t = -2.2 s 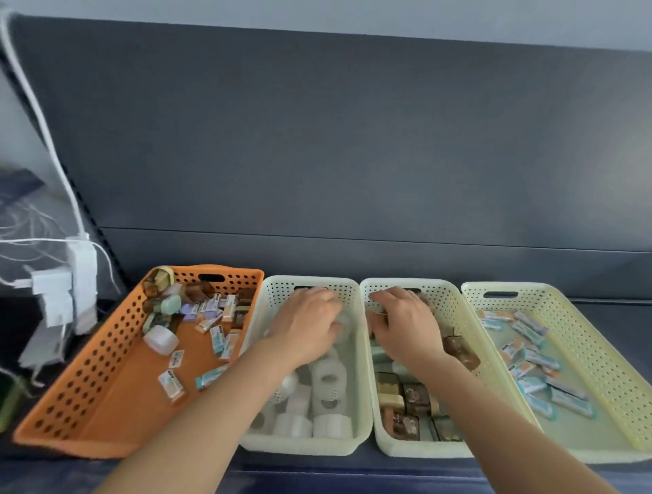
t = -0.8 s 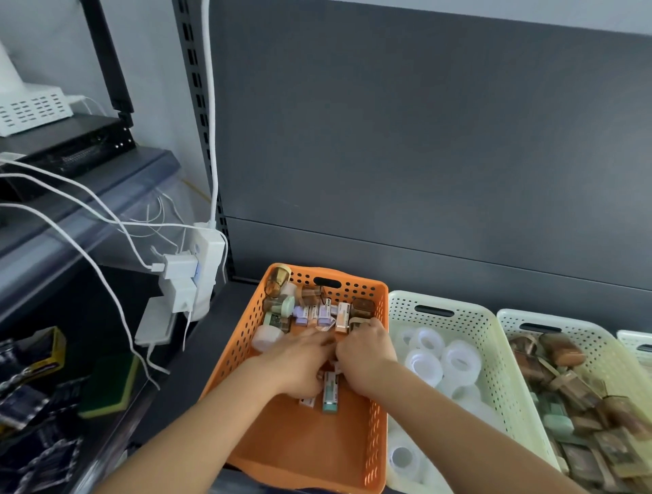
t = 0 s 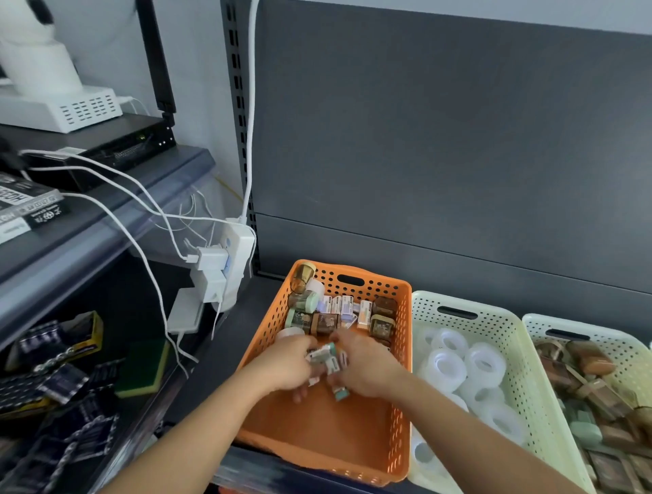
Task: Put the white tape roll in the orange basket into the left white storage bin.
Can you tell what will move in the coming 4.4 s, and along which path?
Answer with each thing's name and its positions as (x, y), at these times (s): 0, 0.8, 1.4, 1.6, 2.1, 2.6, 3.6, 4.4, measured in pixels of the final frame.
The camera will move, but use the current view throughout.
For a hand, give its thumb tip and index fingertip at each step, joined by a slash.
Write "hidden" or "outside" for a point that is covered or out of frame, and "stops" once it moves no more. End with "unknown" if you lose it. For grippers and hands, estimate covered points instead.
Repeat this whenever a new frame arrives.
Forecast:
bunch of teal and orange erasers: (328, 365) (615, 370) outside outside hidden hidden hidden hidden
brown pencil sharpener: (326, 323) (326, 323) (326, 323) (326, 323) (326, 323) (337, 317) (360, 303) (612, 442)
brown pencil sharpener with cream trim: (382, 328) (382, 328) hidden hidden hidden hidden (383, 311) outside
left hand: (324, 365)/(323, 355) (605, 368)/(606, 362) outside outside outside (416, 339)/(415, 337) (369, 309)/(361, 279) (620, 456)/(617, 432)
right hand: (328, 375)/(328, 341) (603, 371)/(624, 355) outside outside outside (463, 349)/(449, 330) (376, 317)/(378, 295) (648, 459)/(633, 427)

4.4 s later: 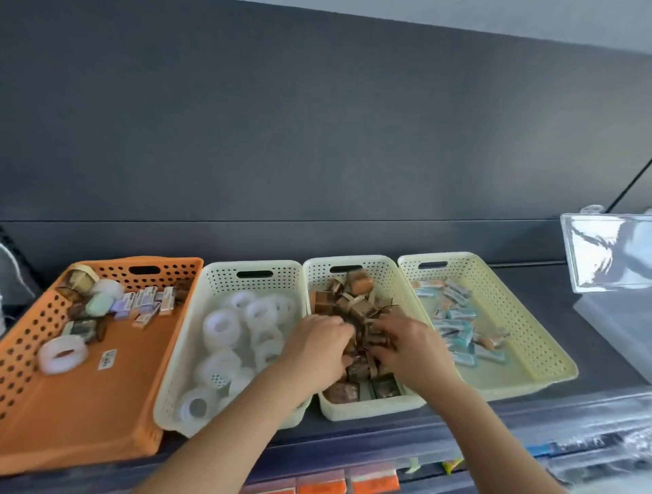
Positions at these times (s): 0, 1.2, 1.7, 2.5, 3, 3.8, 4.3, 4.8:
amber sharpener with yellow lid: (78, 281) (78, 281) (75, 284) (70, 289) (144, 262) (353, 322) stops
sharpener with mint green lid: (94, 306) (94, 306) (102, 302) (84, 326) (169, 262) hidden hidden (373, 327)
left hand: (353, 350)/(354, 333) (69, 323)/(82, 284) (67, 289)/(89, 260) (59, 288)/(43, 259) (136, 264)/(122, 233) (341, 337)/(328, 302) (256, 322)/(260, 306) (58, 372)/(85, 358)
right hand: (373, 345)/(367, 325) (109, 315)/(112, 302) (95, 312)/(107, 292) (76, 334)/(94, 317) (167, 269)/(181, 250) (384, 324)/(373, 294) (303, 314)/(305, 292) (157, 336)/(157, 321)

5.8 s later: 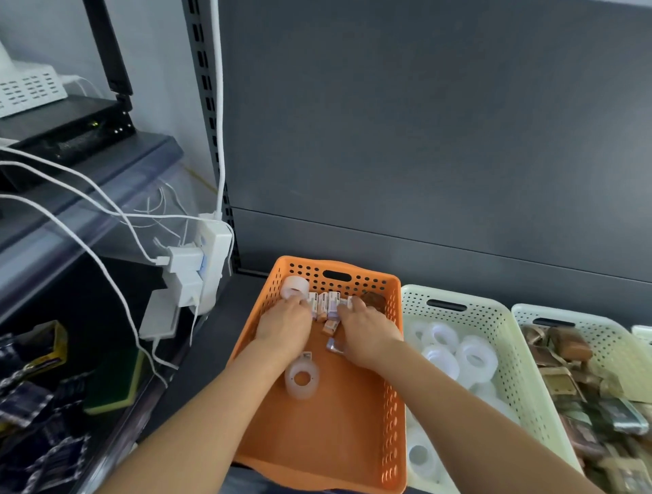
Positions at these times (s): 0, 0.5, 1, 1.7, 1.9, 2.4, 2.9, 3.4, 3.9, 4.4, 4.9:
white tape roll: (302, 378) (302, 378) (302, 378) (302, 378) (302, 378) (302, 378) (302, 378) (302, 378) (301, 384) (301, 390) (313, 365)
bunch of purple erasers: (305, 306) (306, 309) (324, 304) (350, 302) (420, 299) outside outside hidden hidden hidden hidden
bunch of white-sleeved erasers: (338, 311) (338, 315) (339, 312) (406, 297) (464, 303) outside outside hidden hidden hidden hidden
left hand: (290, 315)/(302, 302) (304, 329)/(302, 319) (318, 307)/(327, 299) (348, 302)/(346, 295) (415, 298)/(425, 304) outside outside (646, 392)/(645, 386) (355, 364)/(360, 365) (284, 318)/(302, 299) (295, 296)/(301, 294)
right hand: (340, 339)/(342, 308) (340, 348)/(339, 323) (354, 320)/(351, 313) (404, 298)/(398, 290) (465, 305)/(453, 312) outside outside outside (435, 368)/(419, 350) (317, 404)/(300, 384) (322, 364)/(315, 355)

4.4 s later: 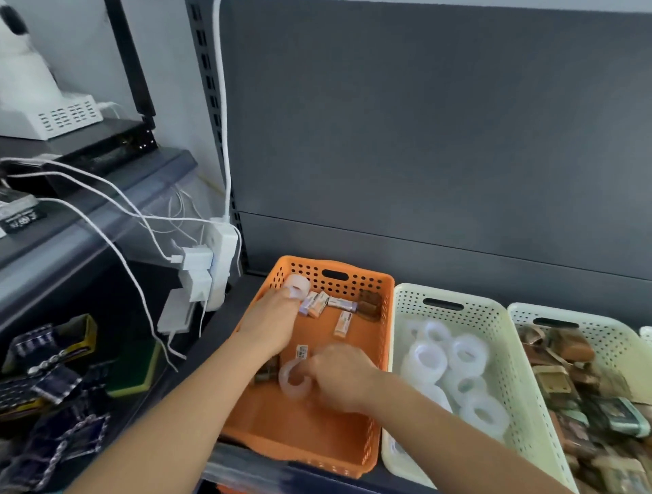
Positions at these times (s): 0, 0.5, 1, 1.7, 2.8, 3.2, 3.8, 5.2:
white tape roll: (294, 378) (307, 356) (441, 318) (477, 367) hidden hidden hidden hidden
white tape roll: (296, 286) (289, 279) (415, 287) (448, 340) hidden hidden hidden hidden
dark sharpener with green lid: (267, 371) (267, 371) (267, 371) (267, 371) (299, 331) (377, 284) (594, 395) (603, 439)
brown pencil sharpener: (369, 305) (369, 305) (369, 305) (369, 305) (360, 296) (416, 289) (636, 398) hidden
left hand: (283, 312)/(302, 296) (296, 293)/(302, 292) (412, 288)/(410, 295) (446, 360)/(444, 327) (298, 328)/(306, 316) (382, 281)/(387, 255) (589, 391)/(607, 364) (333, 305)/(336, 308)
right hand: (309, 391)/(295, 373) (315, 354)/(310, 346) (443, 333)/(441, 319) (475, 383)/(484, 345) (360, 300)/(355, 297) (417, 289)/(424, 268) (647, 400)/(649, 383) (383, 308)/(382, 298)

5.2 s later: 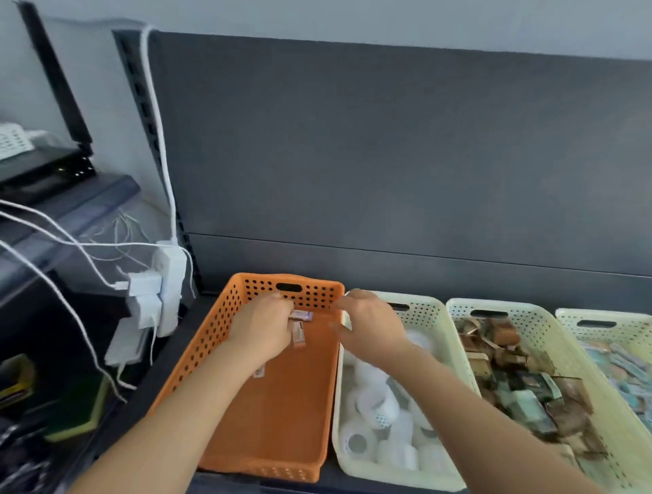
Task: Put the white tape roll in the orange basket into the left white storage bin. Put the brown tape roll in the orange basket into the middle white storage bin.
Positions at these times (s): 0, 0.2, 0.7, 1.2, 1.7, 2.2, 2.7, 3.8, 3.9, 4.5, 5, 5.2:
pale yellow perforated basket: (613, 362) (613, 362) (613, 362) (613, 362) (613, 362) (613, 362) (613, 362) (647, 407) outside outside outside outside
pair of purple and orange erasers: hidden (277, 316) (282, 320) (288, 331) (329, 295) (569, 378) outside hidden hidden hidden hidden hidden
pair of white-sleeved erasers: (300, 325) (295, 324) (297, 327) (298, 331) (356, 286) (618, 391) outside hidden hidden hidden hidden hidden
left hand: (283, 317)/(287, 320) (266, 324)/(266, 328) (274, 321)/(267, 307) (281, 325)/(286, 323) (339, 297)/(338, 289) (601, 388)/(604, 373) outside outside/(632, 381) (644, 400)/(625, 374) outside outside outside
right hand: (329, 315)/(329, 306) (297, 330)/(301, 316) (298, 344)/(306, 311) (298, 328)/(297, 328) (346, 287)/(351, 275) (628, 396)/(632, 371) outside outside outside outside outside outside

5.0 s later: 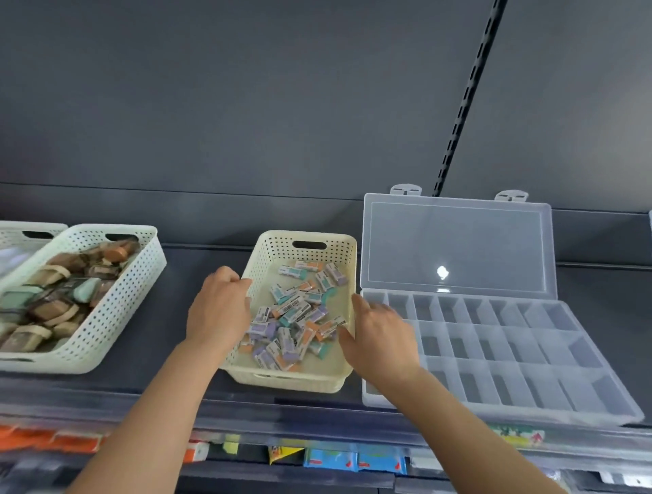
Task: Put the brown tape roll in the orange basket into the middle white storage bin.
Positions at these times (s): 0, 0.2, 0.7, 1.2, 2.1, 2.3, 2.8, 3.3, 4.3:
purple eraser: hidden hidden (289, 293) (381, 283) (376, 303) stops
orange eraser: hidden hidden (315, 302) (407, 284) (402, 304) stops
small white-sleeved eraser: hidden hidden hidden hidden hidden hidden (281, 305) (326, 262) (431, 307)
orange eraser: hidden hidden hidden hidden hidden (334, 325) (319, 331) (351, 276) (457, 310)
left hand: (244, 294)/(249, 278) (265, 311)/(278, 305) (291, 294)/(290, 290) (386, 270)/(387, 270) (384, 289)/(382, 285) (347, 269)/(352, 269) (273, 305)/(278, 300) (318, 248)/(327, 244) (430, 290)/(437, 288)
right hand: (340, 320)/(346, 300) (310, 326)/(314, 310) (315, 302)/(312, 297) (413, 275)/(410, 272) (398, 292)/(393, 285) (374, 288)/(372, 284) (321, 321)/(324, 317) (348, 269)/(343, 263) (455, 297)/(447, 297)

